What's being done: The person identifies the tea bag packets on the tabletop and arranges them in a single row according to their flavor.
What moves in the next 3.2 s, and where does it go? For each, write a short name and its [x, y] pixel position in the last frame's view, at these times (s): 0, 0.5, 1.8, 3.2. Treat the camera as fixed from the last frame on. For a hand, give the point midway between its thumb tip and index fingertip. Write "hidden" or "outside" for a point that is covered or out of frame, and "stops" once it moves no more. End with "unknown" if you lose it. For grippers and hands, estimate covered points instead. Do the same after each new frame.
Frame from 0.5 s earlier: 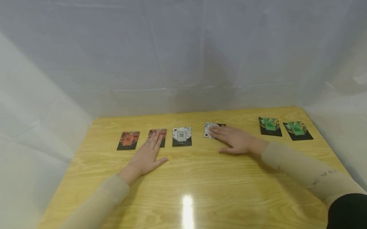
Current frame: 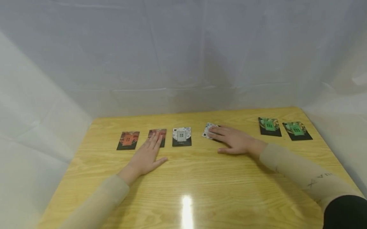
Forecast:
white and black tea bag packet: [214, 132] [211, 133] [207, 134] [207, 135]
right hand: [207, 142] [201, 141] [198, 141] [194, 143]

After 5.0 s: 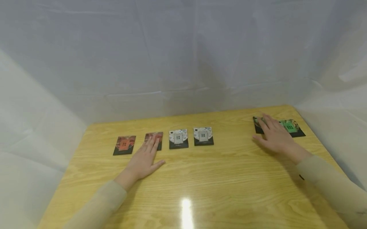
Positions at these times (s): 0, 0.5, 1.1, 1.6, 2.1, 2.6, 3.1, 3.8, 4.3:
green and black tea bag packet: [264, 125] [264, 125] [264, 125] [255, 127] [246, 129] [238, 131] [230, 133] [229, 134] [228, 135]

